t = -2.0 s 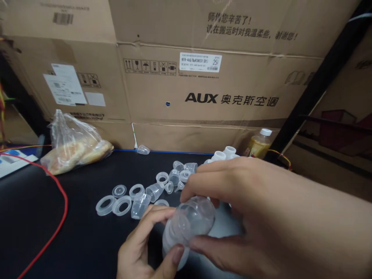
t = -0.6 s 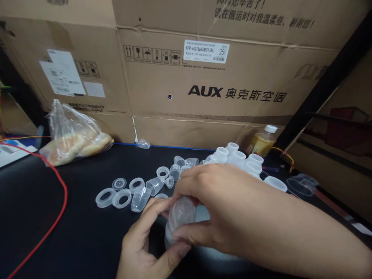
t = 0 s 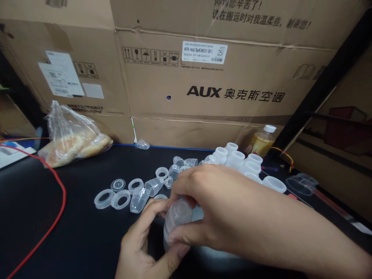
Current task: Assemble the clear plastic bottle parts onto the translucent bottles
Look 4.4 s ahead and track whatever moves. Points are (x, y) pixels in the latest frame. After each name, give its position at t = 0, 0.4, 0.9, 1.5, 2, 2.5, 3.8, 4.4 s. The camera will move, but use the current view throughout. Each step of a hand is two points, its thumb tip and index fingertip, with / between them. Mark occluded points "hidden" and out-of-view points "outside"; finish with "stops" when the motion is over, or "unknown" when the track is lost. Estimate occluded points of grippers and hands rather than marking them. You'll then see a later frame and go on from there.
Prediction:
translucent bottle with collar and nipple: (174, 232) (174, 232) (175, 233) (173, 233) (175, 234) (174, 234) (175, 234) (184, 235)
clear dome cap: (180, 214) (180, 213) (181, 215) (180, 214) (181, 215) (179, 215) (181, 215) (192, 220)
left hand: (188, 233)/(174, 208) (189, 233)/(175, 210) (188, 234)/(175, 209) (189, 235)/(176, 209) (188, 235)/(176, 209) (188, 234)/(174, 209) (188, 236)/(177, 217) (195, 243)/(185, 216)
right hand: (173, 240)/(183, 224) (167, 240)/(182, 222) (168, 241)/(180, 221) (167, 242)/(184, 222) (167, 243)/(184, 222) (170, 246)/(183, 221) (167, 250)/(182, 224) (189, 253)/(195, 225)

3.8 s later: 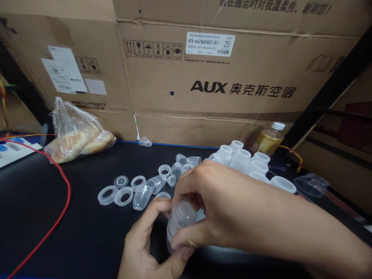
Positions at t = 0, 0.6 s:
translucent bottle with collar and nipple: (177, 234) (186, 236)
clear dome cap: (184, 215) (195, 220)
left hand: (191, 237)/(179, 217) (198, 244)/(187, 216)
right hand: (168, 251)/(185, 225) (192, 255)/(199, 226)

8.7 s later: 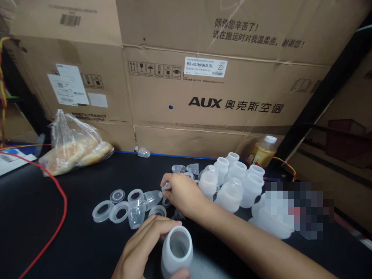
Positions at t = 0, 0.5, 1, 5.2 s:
clear screw collar ring: (166, 187) (166, 191) (164, 197) (180, 242)
right hand: (160, 194)/(162, 187) (160, 198)/(163, 190) (158, 206)/(162, 199) outside/(157, 230)

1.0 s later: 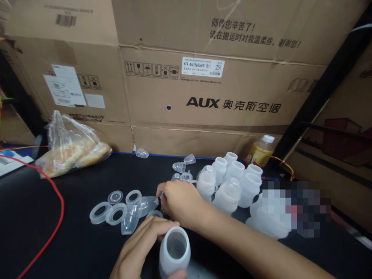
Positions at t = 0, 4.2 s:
clear screw collar ring: (162, 198) (177, 244)
right hand: (157, 207)/(160, 200) outside/(154, 232)

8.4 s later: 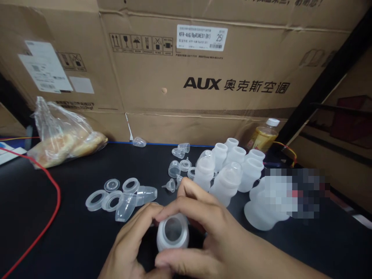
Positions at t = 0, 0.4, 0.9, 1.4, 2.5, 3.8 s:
translucent bottle: (172, 239) (175, 239) (171, 240) (169, 241) (175, 245) (178, 250)
clear screw collar ring: (174, 229) (177, 229) (172, 232) (169, 233) (175, 239) (187, 247)
left hand: (185, 252)/(172, 229) (186, 244)/(173, 222) (182, 257)/(172, 217) (184, 238)/(174, 229) (172, 245)/(181, 233) (185, 247)/(182, 233)
right hand: (148, 277)/(159, 228) outside/(182, 230) outside/(171, 235) (146, 268)/(168, 226) (142, 277)/(184, 231) (151, 266)/(198, 236)

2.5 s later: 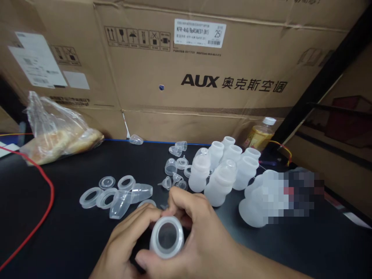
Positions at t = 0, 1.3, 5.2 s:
clear screw collar ring: (167, 236) (178, 244) (168, 247)
clear nipple insert: hidden (168, 209) (168, 242)
left hand: (165, 241)/(173, 230) (176, 243)/(174, 230) unknown
right hand: (133, 273)/(176, 228) (141, 263)/(189, 232) outside/(156, 235)

